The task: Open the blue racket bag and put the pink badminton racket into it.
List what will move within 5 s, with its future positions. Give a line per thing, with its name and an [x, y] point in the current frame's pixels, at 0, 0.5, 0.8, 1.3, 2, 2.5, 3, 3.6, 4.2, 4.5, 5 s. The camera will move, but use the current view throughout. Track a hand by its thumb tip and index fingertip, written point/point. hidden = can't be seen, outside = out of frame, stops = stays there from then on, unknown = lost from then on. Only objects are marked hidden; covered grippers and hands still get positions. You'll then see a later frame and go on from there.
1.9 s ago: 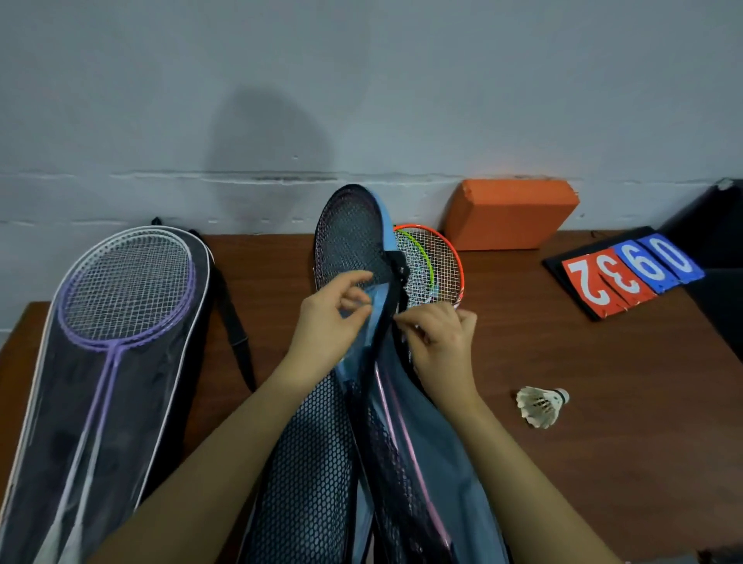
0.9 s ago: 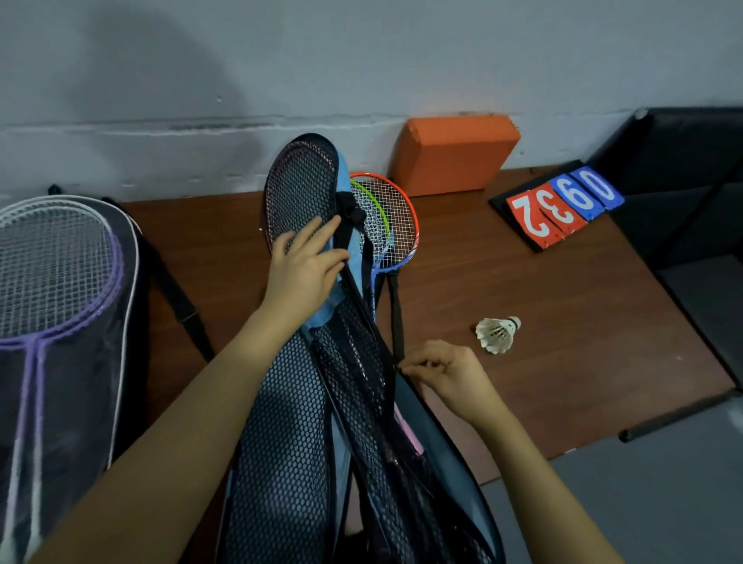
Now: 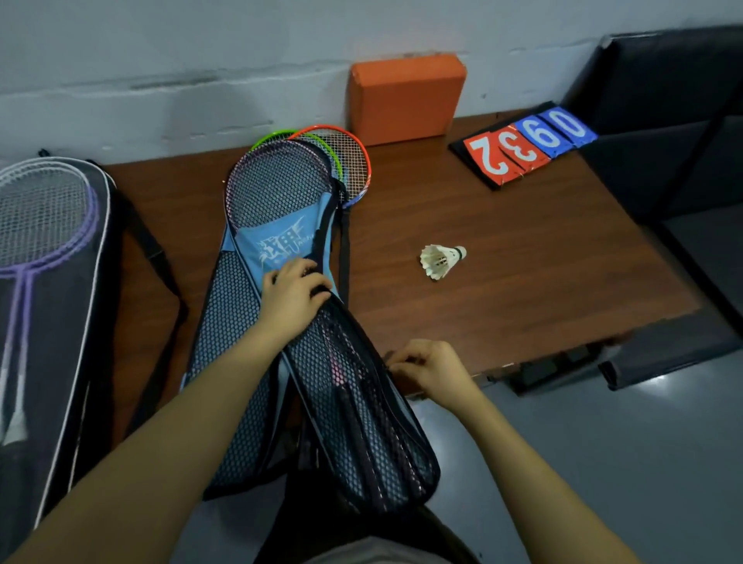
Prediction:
blue mesh racket bag with pink rackets: [323, 326] [324, 331] [313, 323] [312, 310] [308, 300] [299, 308] [302, 307] [244, 324] outside outside [13, 384]
left hand: [327, 288]/[329, 283] [372, 356]/[375, 356] [347, 333]/[352, 329] [393, 370]/[396, 368] [318, 352]/[289, 335] [284, 365]/[268, 341] [282, 331]/[265, 309] [196, 335]/[175, 299] outside outside outside
right hand: [393, 364]/[389, 368] [390, 372]/[385, 375] [425, 431]/[419, 433] [437, 437]/[435, 437] [355, 343]/[350, 306] [364, 341]/[354, 316] [338, 315]/[330, 287] [286, 314]/[282, 279] outside outside [31, 388]/[34, 355]

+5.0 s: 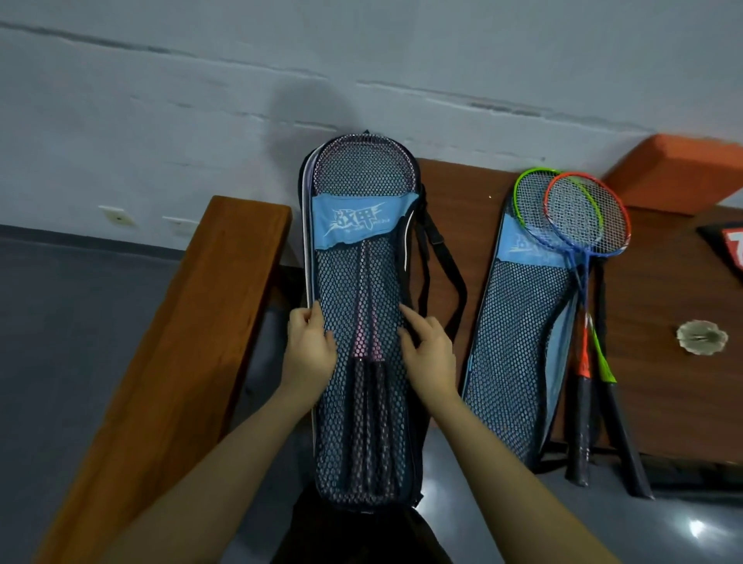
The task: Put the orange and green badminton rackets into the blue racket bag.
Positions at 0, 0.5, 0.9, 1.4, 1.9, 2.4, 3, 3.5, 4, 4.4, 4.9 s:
blue mesh racket bag with pink rackets: [366, 314] [366, 311] [370, 291] stops
blue mesh racket bag: [522, 308] [522, 308] [522, 308] [522, 308] [522, 308] [522, 308] [529, 298] [549, 310] [654, 337] [651, 353] [641, 356]
orange and green badminton rackets: [586, 302] [586, 302] [586, 302] [593, 304] [610, 305] [587, 299] [606, 300] [660, 298] outside outside outside
left hand: [328, 328]/[314, 298] [353, 329]/[336, 297] [420, 309]/[414, 283] [574, 324]/[564, 307] [616, 302]/[591, 271] [591, 299]/[578, 270] [565, 301]/[568, 283] [578, 290]/[588, 284] [672, 285]/[660, 261] [684, 322]/[656, 291] [675, 318]/[645, 290]
right hand: [403, 326]/[405, 299] [385, 330]/[395, 301] [456, 310]/[460, 294] [580, 336]/[593, 333] [625, 342]/[622, 331] [591, 319]/[600, 303] [608, 315]/[604, 301] [659, 307]/[658, 288] outside outside outside

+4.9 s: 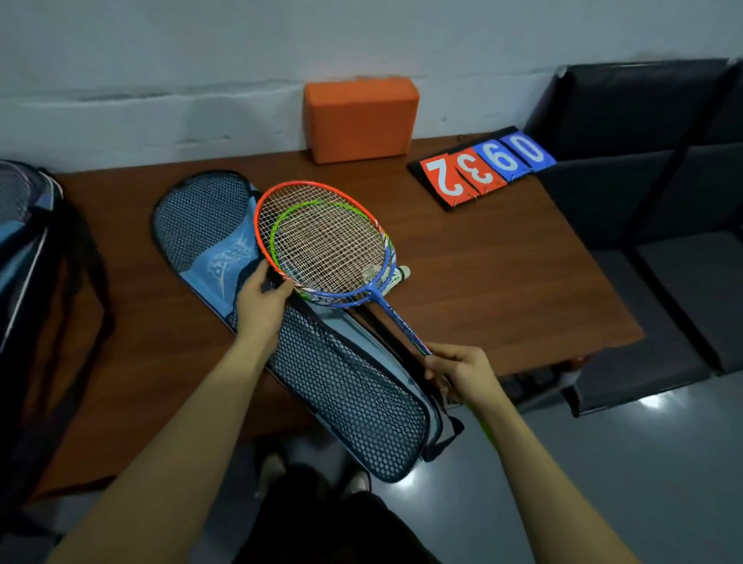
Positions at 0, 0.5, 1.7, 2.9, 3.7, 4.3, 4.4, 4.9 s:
blue mesh racket bag: [290, 326] [270, 324] [249, 316] [181, 305] [202, 303] [219, 314] [218, 307] [208, 311]
orange and green badminton rackets: [423, 349] [412, 365] [324, 319] [227, 306] [234, 299] [240, 306] [237, 298] [240, 299]
left hand: [291, 279]/[268, 257] [281, 277]/[264, 260] [270, 285]/[269, 265] [206, 281]/[213, 259] [160, 306]/[137, 292] [184, 335]/[174, 309] [181, 332]/[171, 308] [175, 344]/[158, 318]
right hand: [428, 361]/[417, 349] [424, 378]/[415, 368] [337, 325]/[335, 329] [253, 322]/[248, 309] [254, 313]/[249, 301] [257, 311]/[253, 302] [254, 300]/[250, 291] [254, 305]/[256, 291]

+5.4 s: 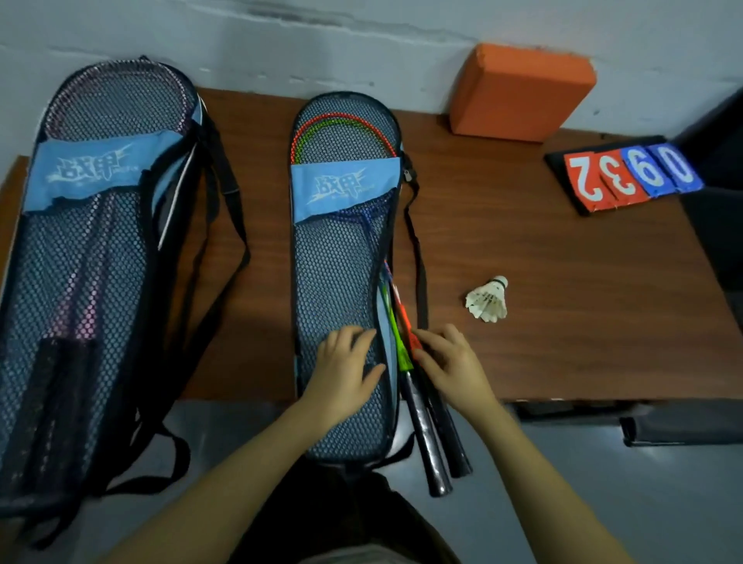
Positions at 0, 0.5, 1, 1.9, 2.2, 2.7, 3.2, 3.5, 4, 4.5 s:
blue mesh racket bag: [342, 273] [352, 285] [361, 297] [359, 310] [357, 321] [345, 327] [349, 324] [347, 325] [371, 319] [407, 302]
orange and green badminton rackets: [389, 285] [408, 309] [410, 317] [380, 305] [377, 311] [377, 315] [365, 312] [357, 315] [382, 317] [422, 309]
left hand: [383, 362]/[372, 325] [395, 428]/[390, 391] [390, 432]/[394, 401] [401, 410]/[405, 379] [404, 411]/[412, 387] [388, 411]/[390, 382] [376, 463]/[382, 434] [360, 467]/[354, 415] [396, 463]/[390, 433] [434, 433]/[437, 396]
right hand: [414, 349]/[412, 329] [437, 503]/[433, 427] [425, 487]/[440, 422] [404, 474]/[422, 424] [382, 463]/[410, 429] [429, 451]/[407, 413] [397, 441]/[401, 416] [384, 443]/[398, 419] [412, 438]/[429, 413] [466, 431]/[471, 415]

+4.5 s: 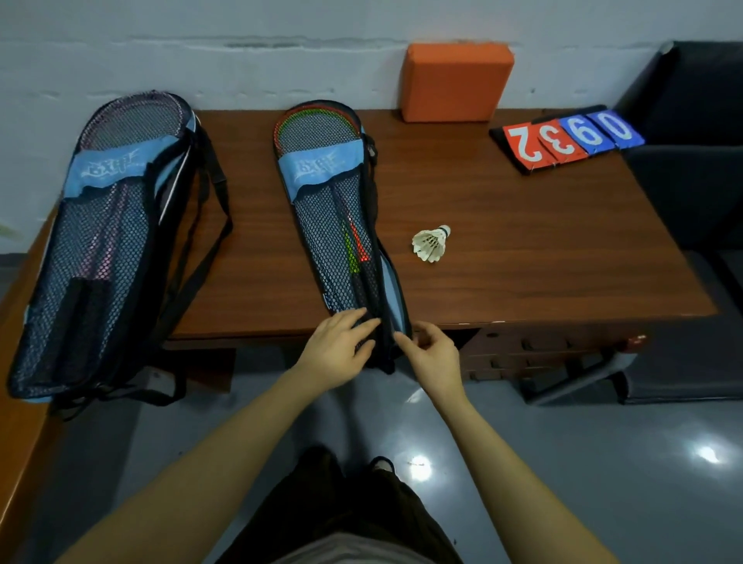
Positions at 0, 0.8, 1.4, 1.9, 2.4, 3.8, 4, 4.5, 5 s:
blue mesh racket bag: [340, 229] [334, 223] [312, 197] [315, 176] [308, 162] [295, 182] [295, 180] [291, 167] [300, 192]
orange and green badminton rackets: [352, 233] [344, 220] [321, 196] [324, 187] [325, 182] [311, 190] [306, 185] [303, 173] [310, 185]
left hand: [373, 337]/[378, 311] [340, 174]/[342, 167] [324, 145]/[321, 136] [304, 131]/[298, 106] [300, 118]/[293, 78] [292, 134]/[304, 127] [296, 143]/[302, 145] [287, 130]/[294, 128] [315, 160]/[320, 161]
right hand: [397, 330]/[407, 323] [361, 190]/[374, 182] [329, 166]/[324, 161] [318, 109]/[319, 88] [315, 89]/[310, 87] [314, 152]/[310, 153] [309, 144]/[304, 143] [338, 165]/[334, 164] [343, 180]/[339, 178]

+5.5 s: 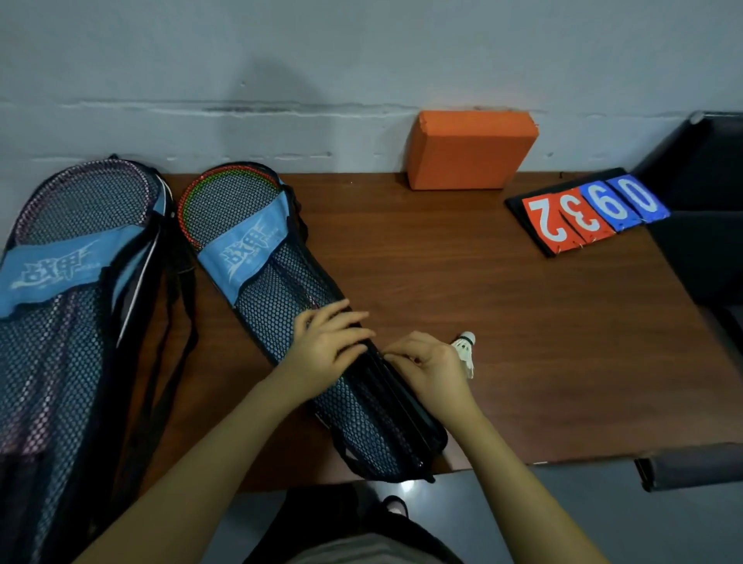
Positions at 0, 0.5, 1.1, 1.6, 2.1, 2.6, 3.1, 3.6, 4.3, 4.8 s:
blue mesh racket bag: [308, 320] [311, 313] [317, 320] [301, 306] [273, 311] [267, 368] [56, 383] outside [1, 384] [16, 384]
orange and green badminton rackets: [316, 312] [318, 307] [331, 314] [318, 306] [289, 313] [270, 368] [67, 381] outside [13, 385] [29, 388]
left hand: [363, 343]/[373, 332] [372, 313]/[371, 314] [373, 341]/[358, 314] [303, 339]/[270, 314] [266, 329]/[247, 301] [233, 343]/[222, 308] outside outside outside [0, 422]/[9, 370]
right hand: [389, 354]/[382, 353] [459, 399]/[452, 393] [443, 404]/[439, 384] [359, 322]/[361, 299] [319, 327]/[314, 297] [314, 359]/[314, 336] [112, 366]/[115, 335] outside/[16, 358] [47, 388]/[70, 357] [18, 394]/[59, 352]

